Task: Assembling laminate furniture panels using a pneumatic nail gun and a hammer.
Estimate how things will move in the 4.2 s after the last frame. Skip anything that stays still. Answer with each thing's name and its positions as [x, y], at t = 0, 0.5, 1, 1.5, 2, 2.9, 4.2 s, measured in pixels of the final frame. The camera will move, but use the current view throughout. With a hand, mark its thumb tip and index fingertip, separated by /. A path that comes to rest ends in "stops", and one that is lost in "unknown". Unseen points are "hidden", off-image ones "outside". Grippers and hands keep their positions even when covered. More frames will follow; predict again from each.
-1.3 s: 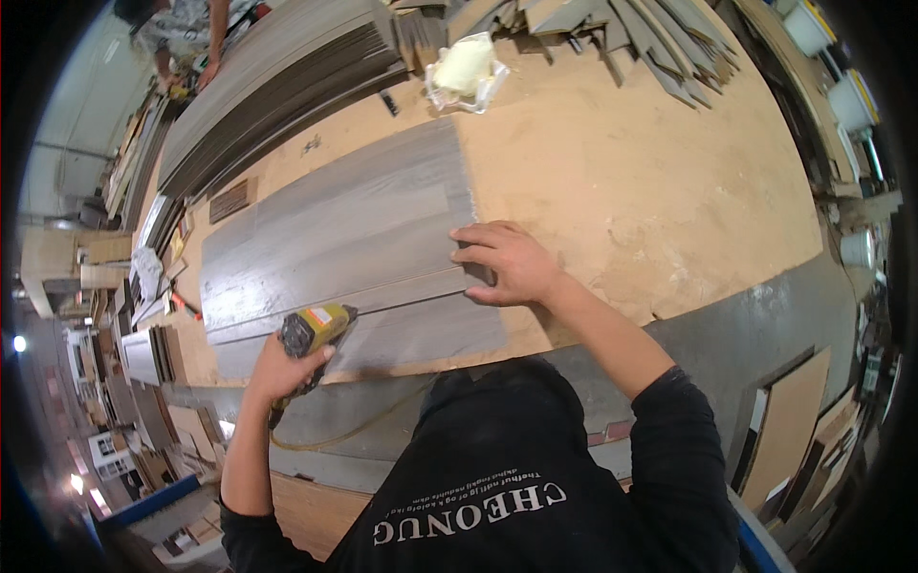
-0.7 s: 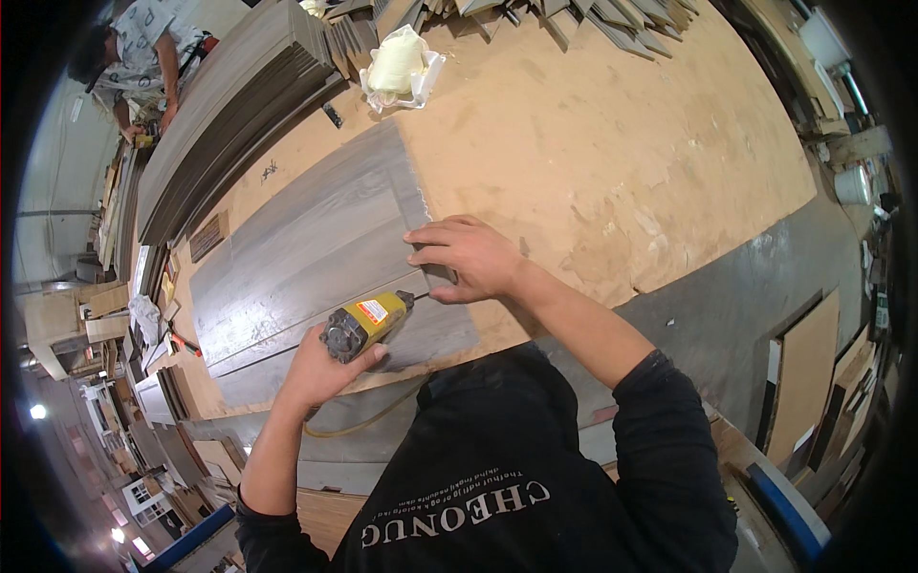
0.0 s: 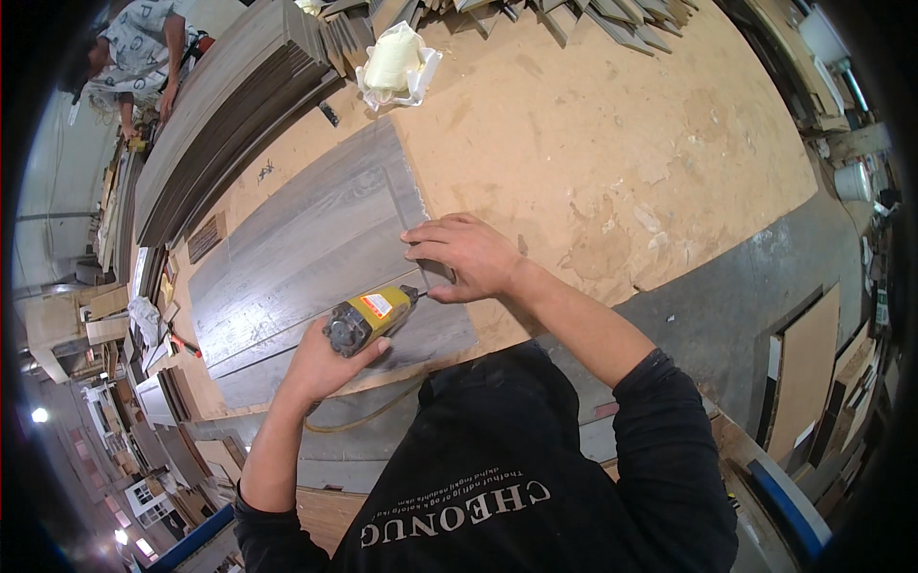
yellow pneumatic nail gun: [369, 319] [359, 311] [363, 307] [337, 249] [346, 249] [324, 195] [259, 240]
left hand: [387, 344]/[367, 321] [382, 338]/[362, 314] [383, 334]/[363, 316] [358, 276]/[342, 267] [365, 275]/[347, 259] [341, 212]/[329, 217] [275, 247]/[273, 250]
right hand: [438, 289]/[415, 255] [439, 292]/[417, 257] [438, 291]/[414, 254] [410, 253]/[417, 238] [409, 257]/[418, 244] [390, 221]/[396, 197] [372, 206]/[371, 165]

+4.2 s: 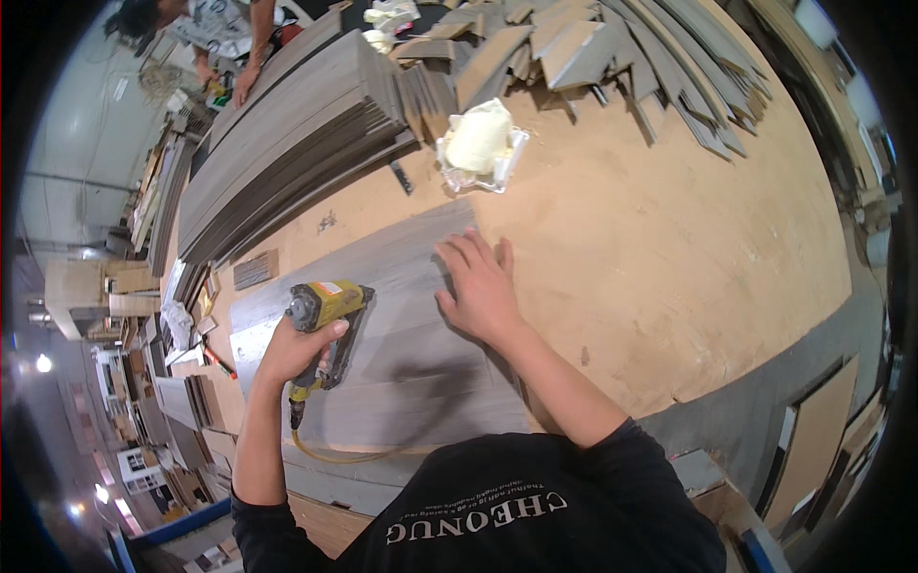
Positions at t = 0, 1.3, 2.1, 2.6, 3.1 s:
yellow pneumatic nail gun: [326, 311] [255, 337] [252, 329] [233, 336] [232, 336]
left hand: [344, 324]/[338, 320] [267, 341]/[265, 332] [262, 336]/[265, 329] [241, 344]/[245, 337] [240, 344]/[242, 342]
right hand: [444, 289]/[447, 248] [400, 283]/[406, 270] [347, 294]/[353, 290] stops

